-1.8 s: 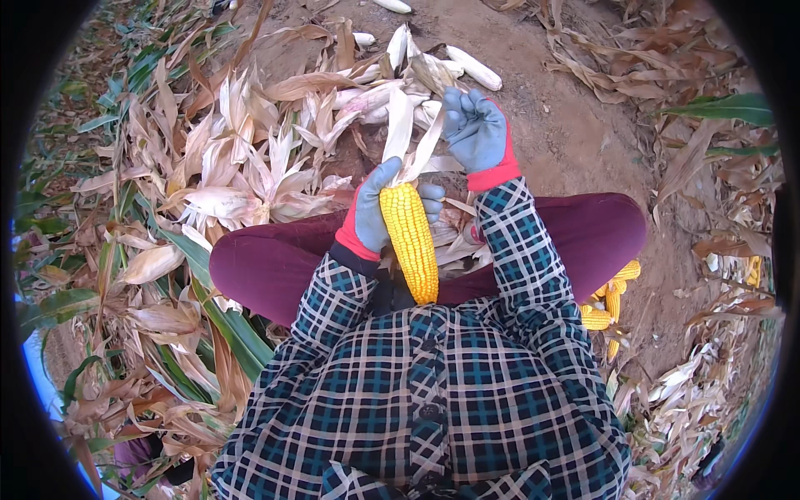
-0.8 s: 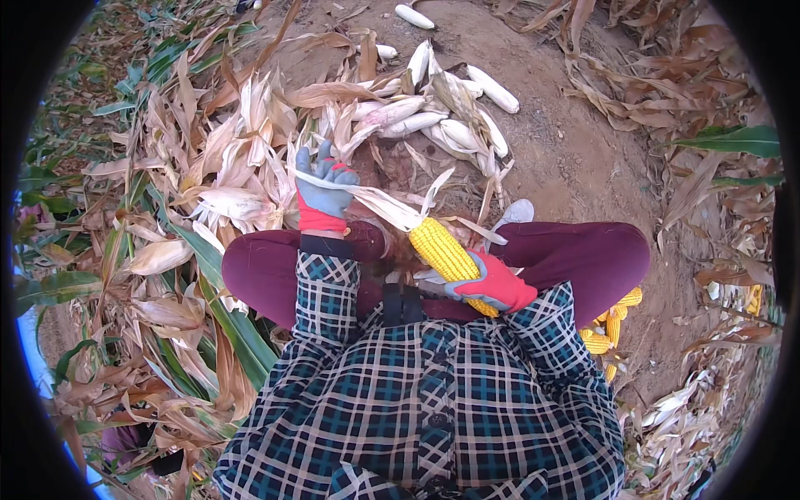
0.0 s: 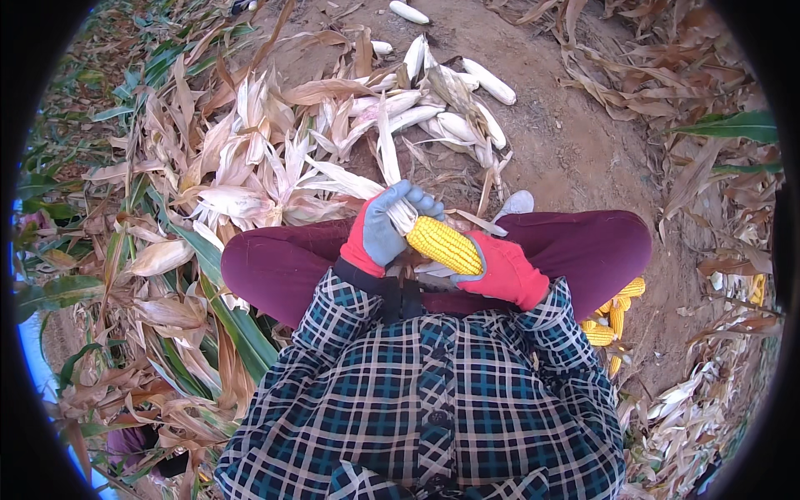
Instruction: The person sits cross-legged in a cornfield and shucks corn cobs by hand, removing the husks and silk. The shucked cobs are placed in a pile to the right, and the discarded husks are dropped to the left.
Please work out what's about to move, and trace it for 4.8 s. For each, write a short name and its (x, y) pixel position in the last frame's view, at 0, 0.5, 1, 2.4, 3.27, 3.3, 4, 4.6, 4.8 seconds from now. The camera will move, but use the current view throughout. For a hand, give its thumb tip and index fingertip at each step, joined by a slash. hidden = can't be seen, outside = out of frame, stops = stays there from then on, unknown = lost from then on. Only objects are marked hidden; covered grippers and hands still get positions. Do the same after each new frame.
large yellow corn cob: (446, 246) (431, 223) (450, 260) hidden hidden hidden hidden hidden hidden
small corn cob: hidden hidden hidden (501, 156) (463, 143) (453, 158) (431, 210) stops
pale corn husk: (381, 190) (350, 146) (364, 174) (307, 130) hidden hidden hidden hidden hidden
left hand: (399, 184)/(411, 198) (335, 120)/(353, 157) (356, 156)/(346, 221) (310, 130)/(341, 126) (408, 195)/(382, 148) (416, 203)/(387, 147) (436, 236)/(417, 202) (442, 238)/(426, 199) (450, 229)/(430, 194)
right hand: (458, 284)/(463, 243) (427, 262)/(422, 227) (475, 305)/(452, 269) (521, 183)/(526, 185) (481, 165)/(482, 180) (470, 179)/(471, 193) (439, 201)/(442, 205) (452, 201)/(459, 210) (455, 194)/(450, 202)

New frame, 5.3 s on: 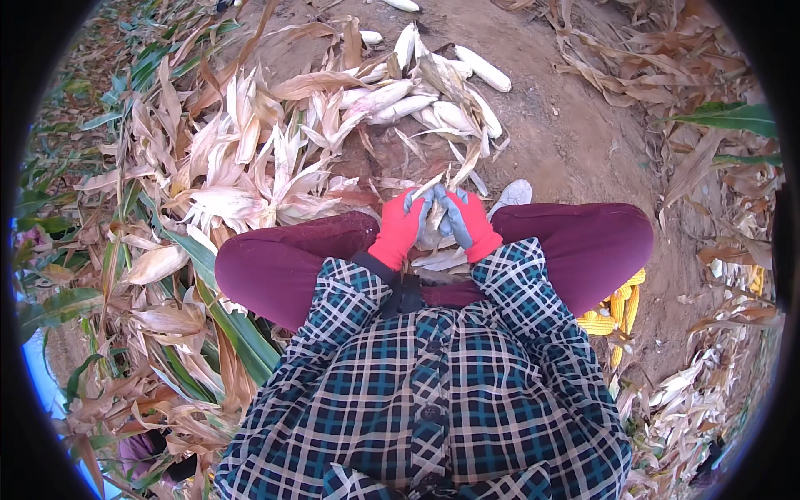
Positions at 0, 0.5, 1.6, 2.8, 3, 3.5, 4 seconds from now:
small corn cob: (432, 219) (392, 178) (423, 197) (458, 186) (463, 190) (451, 195) (481, 172)
pale corn husk: hidden (439, 175) (416, 206) (432, 222) (434, 228) (442, 255) (419, 216)
left hand: (424, 194)/(422, 187) (318, 164)/(344, 157) (355, 167)/(366, 175) (411, 172)/(412, 176) (445, 220)/(425, 177) (454, 227)/(455, 207) (397, 184)/(400, 178)
right hand: (438, 189)/(435, 204) (500, 175)/(500, 171) (405, 216)/(408, 200) (467, 170)/(452, 168) (469, 172)/(455, 172) (432, 199)/(451, 174) (516, 157)/(470, 155)

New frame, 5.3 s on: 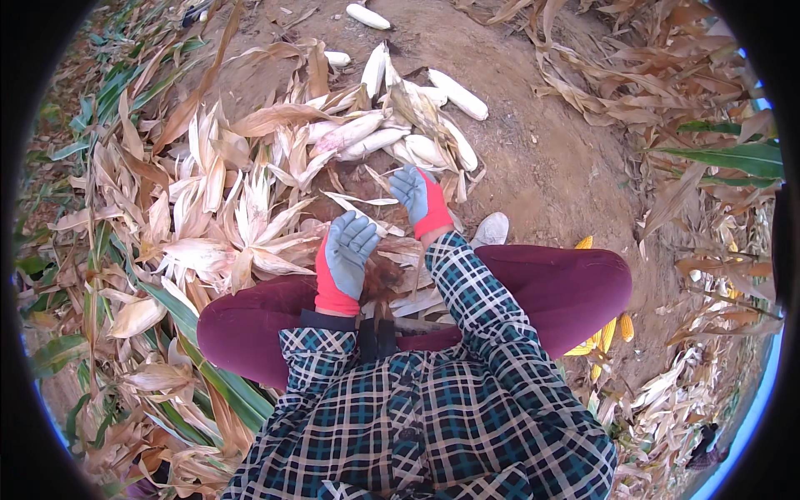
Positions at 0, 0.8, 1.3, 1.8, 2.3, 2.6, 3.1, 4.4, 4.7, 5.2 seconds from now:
corn cob with reddish silk: (425, 150) (420, 163) (386, 212) (418, 254) (411, 254) (409, 254) (411, 250) (404, 295) (392, 247) (357, 244)
left hand: (331, 225)/(352, 214) (357, 222)/(365, 213) (392, 240)/(366, 205) (412, 291)/(418, 256) (412, 284)/(395, 242) (413, 280)/(395, 241) (418, 269)/(405, 231) (390, 239)/(390, 245) (369, 211)/(377, 214) (312, 196)/(326, 196)
right hand: (415, 166)/(406, 165) (445, 160)/(443, 161) (388, 211)/(389, 200) (456, 231)/(445, 229) (439, 228)/(436, 232) (438, 224)/(436, 233) (429, 234)/(429, 242) (404, 269)/(417, 264) (409, 240)/(421, 241) (391, 286)/(393, 296)

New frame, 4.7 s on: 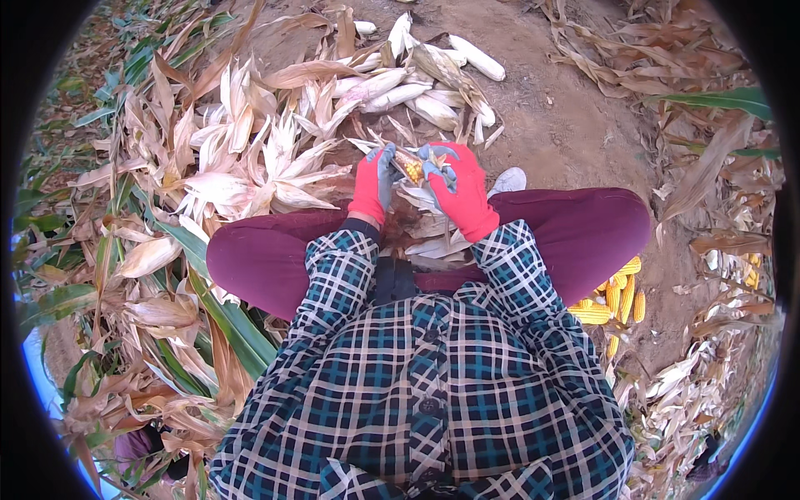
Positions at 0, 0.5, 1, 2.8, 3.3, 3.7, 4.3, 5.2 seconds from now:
corn cob with reddish silk: (414, 177) (379, 180) (342, 132) (429, 171) (479, 162) (449, 161) (408, 183) (399, 208)
pale corn husk: hidden (408, 206) (392, 159) (419, 230) (401, 149) hidden hidden hidden
tuft of reddish corn silk: hidden hidden hidden (458, 123) (494, 112) (435, 127) (383, 141) (374, 180)
left hand: (393, 145)/(400, 150) (337, 140)/(351, 141) (270, 126)/(292, 112) (438, 203)/(431, 188) (378, 172)/(369, 152) (242, 162)/(209, 146) (368, 152)/(392, 160) (350, 151)/(377, 163)
right hand: (431, 161)/(442, 164) (411, 209)/(413, 221) (467, 146)/(468, 156) (438, 142)/(430, 134) (481, 131)/(463, 134) (433, 181)/(459, 130) (397, 214)/(421, 165) (407, 216)/(392, 210)

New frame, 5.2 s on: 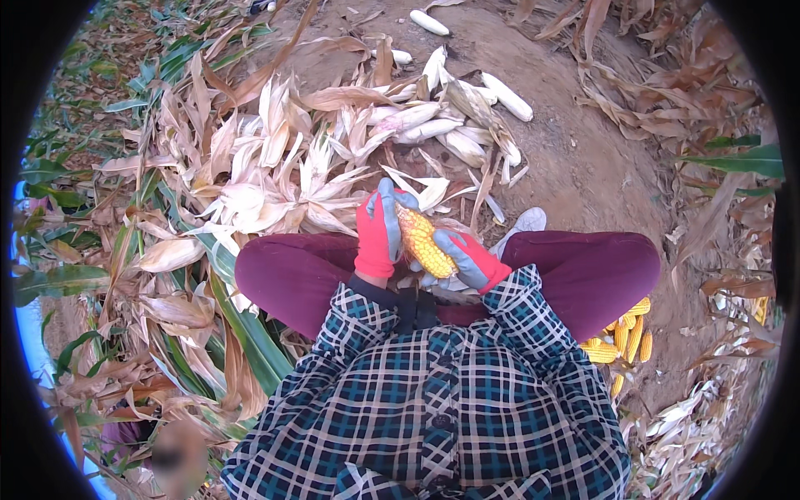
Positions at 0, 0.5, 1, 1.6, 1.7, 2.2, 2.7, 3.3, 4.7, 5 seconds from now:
corn cob with reddish silk: (425, 244) (421, 222) (497, 191) (699, 279) (689, 311) hidden hidden hidden hidden hidden
long corn cob with white husk: (509, 147) (509, 147) (509, 147) (509, 147) (509, 147) (509, 147) (509, 147) (504, 148) (447, 237) (441, 246)
tuft of reddish corn silk: (404, 215) (403, 194) (366, 212) hidden hidden hidden hidden hidden hidden hidden
left hand: (383, 186)/(408, 199) (377, 170)/(396, 188) (310, 161)/(329, 185) (288, 131)/(276, 110) (302, 129)/(292, 107) (360, 193)/(348, 159) (377, 199)/(385, 197) (390, 196)/(392, 184) (416, 204)/(425, 212) (404, 211)/(407, 217)
right hand: (432, 252)/(418, 244) (411, 246)/(417, 233) (519, 186)/(474, 194) (700, 282)/(696, 245) (695, 285)/(693, 245) (565, 174)/(541, 153) (474, 157)/(469, 158) (498, 157)/(519, 159) (455, 283)/(466, 234) (459, 290)/(467, 232)

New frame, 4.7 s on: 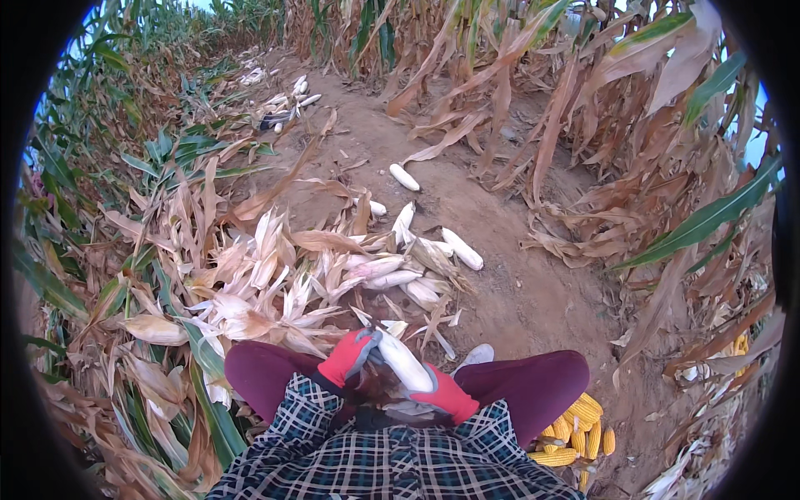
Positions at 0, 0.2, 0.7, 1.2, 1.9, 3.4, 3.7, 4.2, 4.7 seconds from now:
long corn cob with white husk: (402, 362) (398, 368) (391, 345) (418, 341) (419, 351) (437, 341) (407, 373) (398, 364) (420, 356)
left hand: (379, 334)/(386, 341) (369, 339)/(371, 344) (365, 312)/(371, 316) (407, 390)/(418, 386) (403, 346)/(412, 363) (377, 345)/(379, 341) (411, 344)/(414, 338) (383, 320)/(402, 332) (373, 312)/(384, 327)
right hand: (408, 397)/(419, 361) (411, 401)/(419, 358) (395, 382)/(416, 341) (438, 363)/(407, 354) (422, 329)/(407, 329) (460, 316)/(430, 320) (424, 346)/(394, 345) (392, 395)/(402, 367) (416, 350)/(407, 344)

